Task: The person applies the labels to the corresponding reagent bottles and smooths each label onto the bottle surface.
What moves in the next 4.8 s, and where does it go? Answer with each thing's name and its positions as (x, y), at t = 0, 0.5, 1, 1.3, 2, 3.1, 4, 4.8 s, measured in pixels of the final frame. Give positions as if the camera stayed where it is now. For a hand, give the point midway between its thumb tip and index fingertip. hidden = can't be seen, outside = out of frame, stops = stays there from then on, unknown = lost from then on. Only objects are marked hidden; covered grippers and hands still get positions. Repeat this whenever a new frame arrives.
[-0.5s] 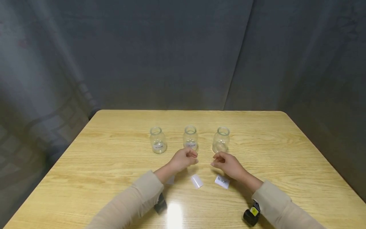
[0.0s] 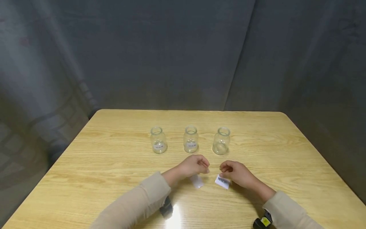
white label with handwriting: (222, 182) (222, 181) (221, 180) (221, 178) (218, 166) (221, 160) stops
left hand: (212, 170) (216, 174) (219, 174) (221, 174) (220, 163) (219, 165) (215, 159) (215, 161)
right hand: (222, 173) (226, 184) (225, 183) (225, 182) (222, 169) (226, 158) (222, 157) (222, 158)

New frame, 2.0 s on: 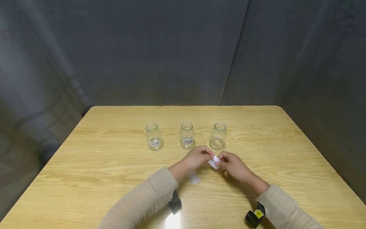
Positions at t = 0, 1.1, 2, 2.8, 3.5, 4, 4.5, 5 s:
right hand: (219, 165) (222, 154) (219, 153) (219, 154) (220, 153) (215, 160) stops

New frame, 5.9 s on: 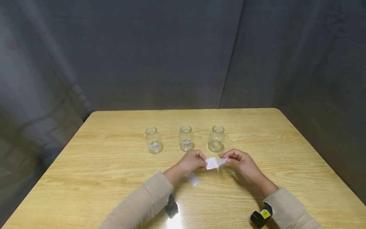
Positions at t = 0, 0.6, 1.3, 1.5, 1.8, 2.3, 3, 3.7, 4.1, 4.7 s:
white label with handwriting: (222, 162) (226, 158) (222, 158) (221, 156) (220, 152) (218, 149) stops
white label backing paper: (212, 163) (217, 175) (217, 178) stops
left hand: (209, 165) (217, 171) (219, 158) (218, 156) (216, 153) (216, 150) (215, 147) (216, 147) (216, 146) (216, 143)
right hand: (228, 160) (231, 155) (225, 154) (226, 153) (226, 152) (226, 149) (225, 146) (226, 146) (227, 141) (226, 139)

